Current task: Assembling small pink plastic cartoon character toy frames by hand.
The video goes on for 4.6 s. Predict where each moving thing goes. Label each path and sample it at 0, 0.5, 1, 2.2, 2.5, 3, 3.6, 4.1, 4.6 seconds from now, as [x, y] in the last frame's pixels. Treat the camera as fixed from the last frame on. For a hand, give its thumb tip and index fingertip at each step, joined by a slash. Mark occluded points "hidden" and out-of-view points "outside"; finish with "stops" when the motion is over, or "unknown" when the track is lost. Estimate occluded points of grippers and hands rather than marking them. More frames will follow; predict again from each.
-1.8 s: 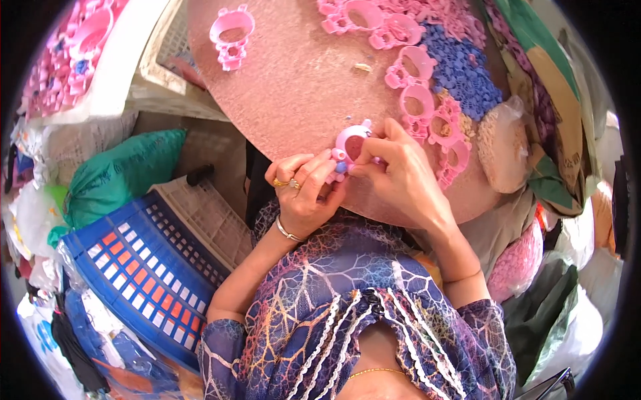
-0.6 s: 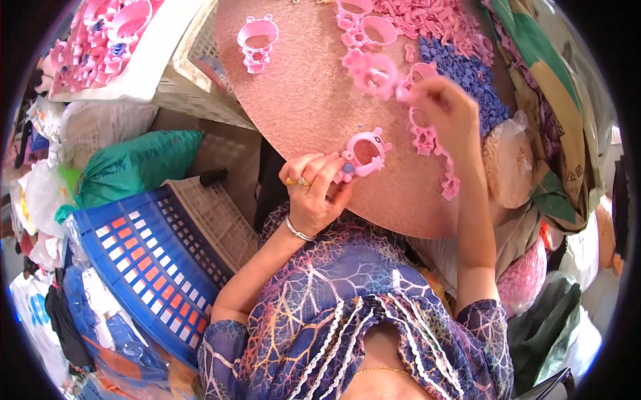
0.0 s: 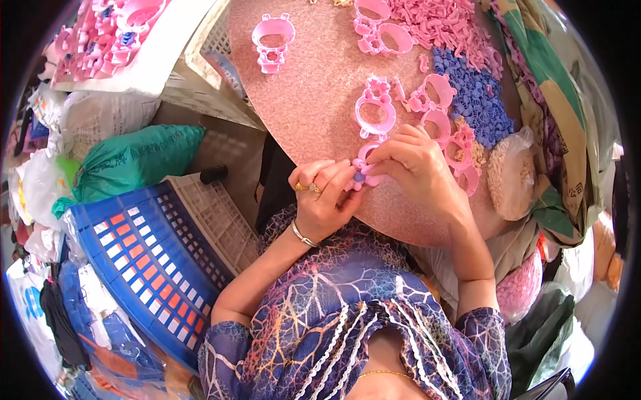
pink cartoon toy frame: [375, 108] [375, 108] [375, 108] [375, 108] [375, 108] [375, 108] [375, 108] [375, 108] [362, 104]
left hand: [354, 186]/[354, 169] [357, 187]/[354, 168] [352, 188]/[365, 179] unknown
right hand: [376, 170]/[376, 161] [373, 155]/[378, 153] [421, 116]/[416, 105] [398, 130]/[398, 125] [371, 200]/[370, 195] [368, 166]/[366, 159] [369, 191]/[369, 189] [362, 206]/[365, 200] [377, 197]/[383, 190]

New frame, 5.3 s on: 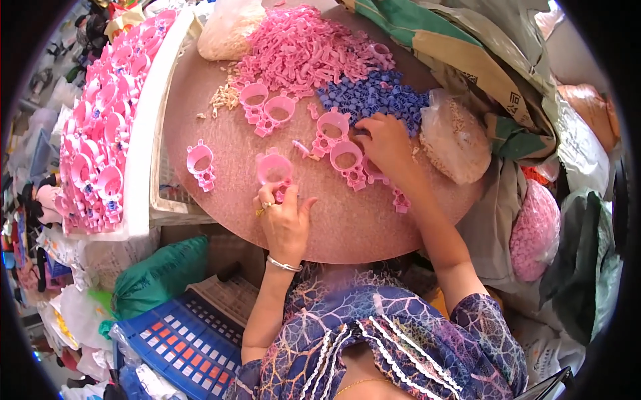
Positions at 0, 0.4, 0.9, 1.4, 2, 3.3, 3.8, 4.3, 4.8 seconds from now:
pink cartoon toy frame: [274, 174] [287, 182] [302, 186] [302, 189] [257, 188] [300, 195] stops
small blue plastic insert: hidden [340, 155] [300, 199] [296, 203] [258, 208] [295, 211] stops
small pink plastic limb piece: [301, 148] [301, 148] [301, 148] [301, 148] [301, 148] [301, 148] [302, 147] [309, 164] [299, 202]
left hand: [310, 200]/[293, 185] [299, 213]/[279, 200] [301, 212]/[283, 201] [301, 215]/[282, 202] [275, 217]/[240, 225] [303, 217]/[282, 210] [302, 216]/[282, 204] [307, 214]/[283, 205] [309, 215]/[286, 206]
right hand: [361, 136]/[361, 128] [340, 162]/[342, 152] [298, 207]/[297, 192] [305, 211]/[302, 195] [318, 225]/[295, 186] [345, 156]/[343, 146] [319, 156]/[308, 139] [331, 168]/[317, 161] [303, 202]/[304, 193]

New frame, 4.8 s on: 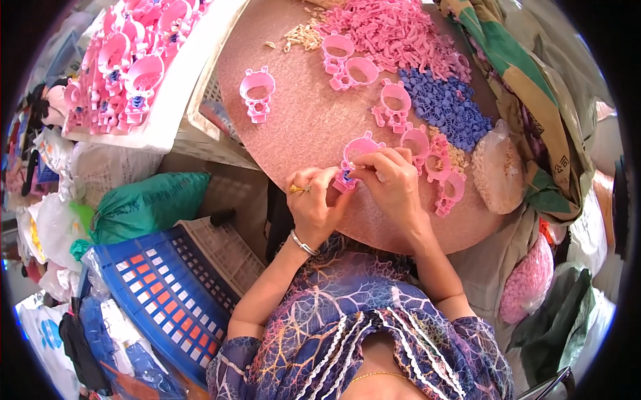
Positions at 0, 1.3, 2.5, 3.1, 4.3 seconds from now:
left hand: [352, 187]/[337, 169] [347, 189]/[335, 178] [342, 193]/[321, 174] [346, 192]/[328, 173] [347, 194]/[336, 175]
right hand: [354, 171]/[360, 162] [357, 174]/[349, 166] [440, 167]/[432, 160] [436, 160]/[435, 157] [363, 187]/[361, 176]

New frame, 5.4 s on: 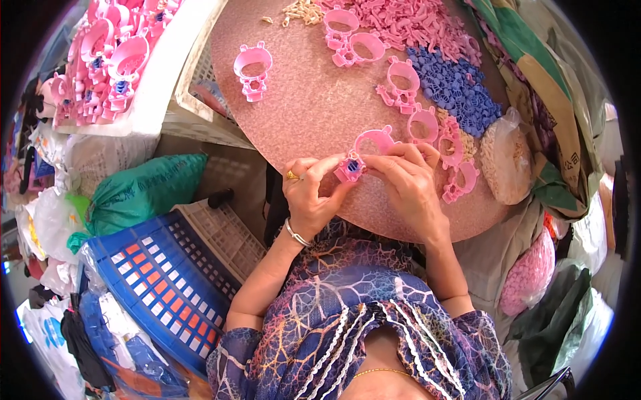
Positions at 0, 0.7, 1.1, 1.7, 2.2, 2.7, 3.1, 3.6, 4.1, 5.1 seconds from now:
pink cartoon toy frame: [368, 151] [368, 162] [347, 216] [343, 213] [340, 202] [341, 187] [344, 172] [354, 166] [357, 162] [363, 168]
small blue plastic insert: [353, 166] [345, 212] [341, 235] [339, 227] [336, 215] [338, 200] [342, 185] [341, 183] [346, 180] [353, 184]
small pink plastic limb piece: [384, 95] [384, 95] [384, 95] [384, 95] [384, 95] [384, 95] [384, 95] [384, 95] [372, 120] [372, 183]
left hand: [356, 182]/[341, 157] [346, 190]/[359, 171] [328, 228]/[341, 215] [322, 222]/[337, 218] [322, 213]/[325, 221] [346, 215]/[342, 207] [344, 193]/[341, 190] [345, 191]/[342, 190] [348, 187]/[344, 186] [353, 196]/[350, 190]
right hand: [376, 173]/[369, 158] [380, 185]/[375, 157] [349, 219]/[341, 194] [347, 202]/[341, 185] [343, 190]/[340, 172] [345, 176]/[339, 154] [346, 165]/[345, 139] [412, 111]/[409, 99] [386, 135]/[370, 120] [365, 191]/[373, 173]

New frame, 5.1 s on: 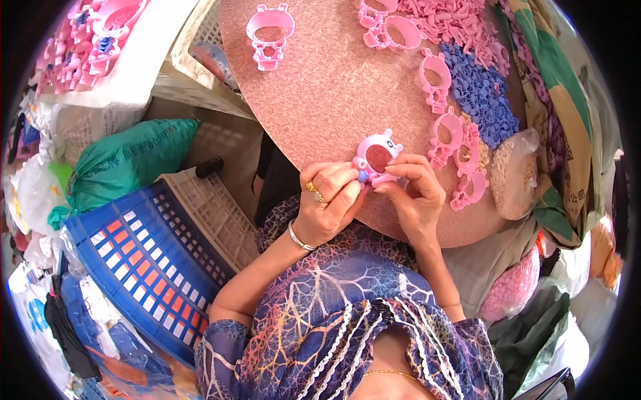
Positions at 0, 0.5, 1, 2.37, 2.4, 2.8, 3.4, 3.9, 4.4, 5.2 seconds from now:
small pink plastic limb piece: hidden hidden hidden [431, 41] [436, 44] [402, 145] [413, 141] [395, 149] hidden hidden
right hand: [375, 186]/[387, 169] [377, 186]/[388, 170] [378, 183]/[389, 166] [439, 48]/[440, 33] [437, 56]/[439, 43] [412, 156]/[409, 141] [422, 150]/[413, 141] [394, 157]/[386, 138] [382, 168]/[386, 161] [374, 162]/[379, 154]

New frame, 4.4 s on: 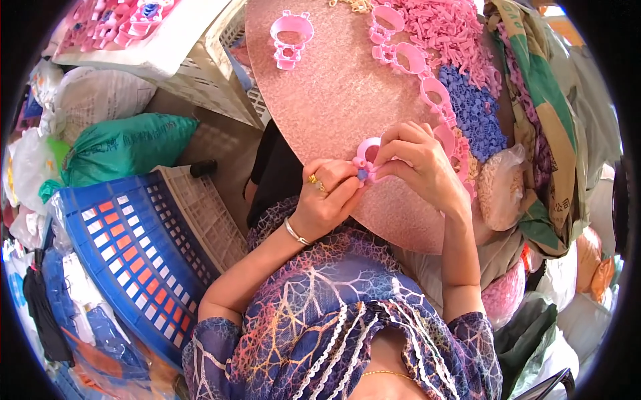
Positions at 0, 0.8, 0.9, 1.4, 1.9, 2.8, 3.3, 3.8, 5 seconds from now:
pink cartoon toy frame: [369, 159] [374, 164] [376, 168] [369, 165] [361, 168] [358, 139] outside hidden hidden
small blue plastic insert: [362, 174] [364, 175] [363, 174] [358, 171] [355, 171] [345, 158] [156, 24] hidden hidden
left hand: [361, 186]/[360, 181] [364, 188]/[363, 182] [362, 188]/[362, 182] [357, 186]/[355, 181] [354, 178]/[352, 176] [343, 169]/[353, 171] outside unknown
right hand: [379, 170]/[384, 164] [372, 165]/[377, 158] [368, 162]/[373, 154] [359, 153]/[359, 144] [363, 168]/[359, 157] [412, 125]/[407, 114] [407, 132]/[402, 124] [390, 144]/[387, 136] [350, 195]/[344, 180]

